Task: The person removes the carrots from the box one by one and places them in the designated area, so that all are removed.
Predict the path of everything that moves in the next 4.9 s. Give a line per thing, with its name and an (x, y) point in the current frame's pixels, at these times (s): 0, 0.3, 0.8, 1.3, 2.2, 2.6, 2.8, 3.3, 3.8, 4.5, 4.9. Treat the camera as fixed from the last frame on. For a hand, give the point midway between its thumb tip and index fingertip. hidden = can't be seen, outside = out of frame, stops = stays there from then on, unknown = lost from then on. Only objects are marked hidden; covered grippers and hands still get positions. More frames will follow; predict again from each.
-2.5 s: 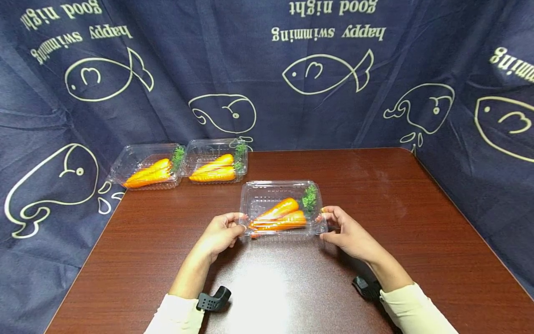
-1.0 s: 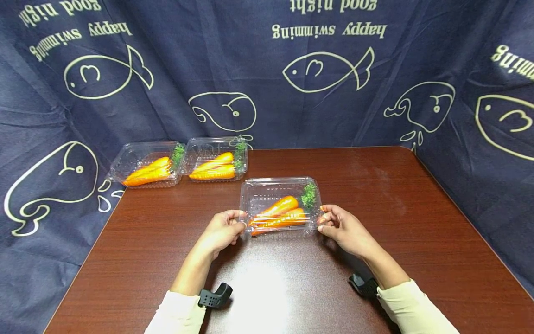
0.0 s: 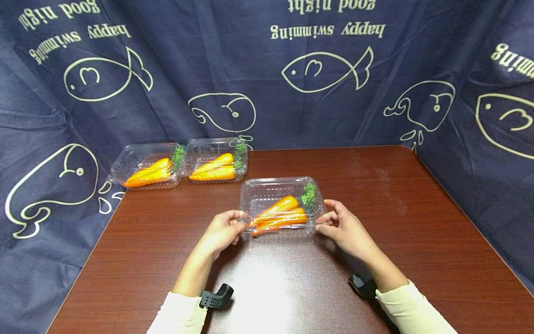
left hand: (252, 222) (255, 224) (258, 224) (257, 223) (255, 224) (257, 228) (256, 226) (255, 224) (248, 209) (252, 210) (253, 210)
right hand: (324, 216) (323, 218) (324, 221) (324, 220) (325, 224) (328, 217) (329, 214) (331, 199) (332, 189) (333, 182) (332, 179)

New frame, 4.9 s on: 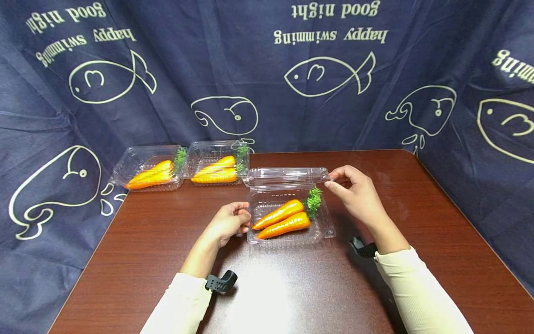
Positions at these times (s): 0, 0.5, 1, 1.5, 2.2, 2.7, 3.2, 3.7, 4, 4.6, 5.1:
clear plastic clamshell box: (289, 207) (290, 203) (290, 200) (291, 197) (290, 196) (290, 196) (291, 201) (291, 207) stops
right hand: (334, 182) (337, 172) (335, 164) (333, 165) (329, 168) (327, 174) (326, 178) (325, 182) (327, 181) (323, 169) (301, 180)

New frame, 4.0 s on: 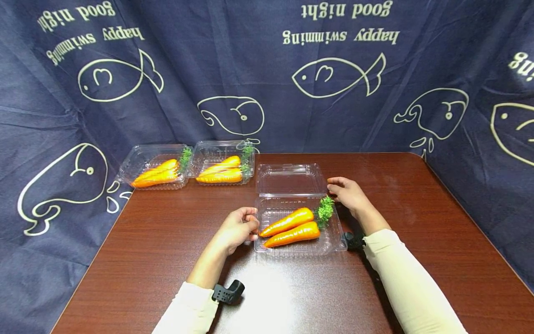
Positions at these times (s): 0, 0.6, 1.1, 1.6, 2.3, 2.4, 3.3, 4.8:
right hand: (333, 184) (330, 171) (308, 182) (293, 199) (284, 216) (284, 218) (285, 224) (286, 217)

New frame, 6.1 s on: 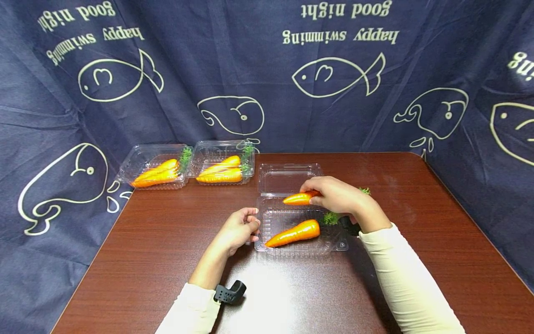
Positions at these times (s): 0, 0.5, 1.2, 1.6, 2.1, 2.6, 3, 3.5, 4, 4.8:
orange carrot with green top: (315, 198) (334, 194) (355, 187) (364, 184) (365, 180) (365, 176) (365, 176) (365, 179) (365, 186) (363, 177)
right hand: (311, 199) (330, 196) (353, 188) (362, 184) (363, 180) (363, 176) (363, 175) (359, 173) (355, 175) (357, 177)

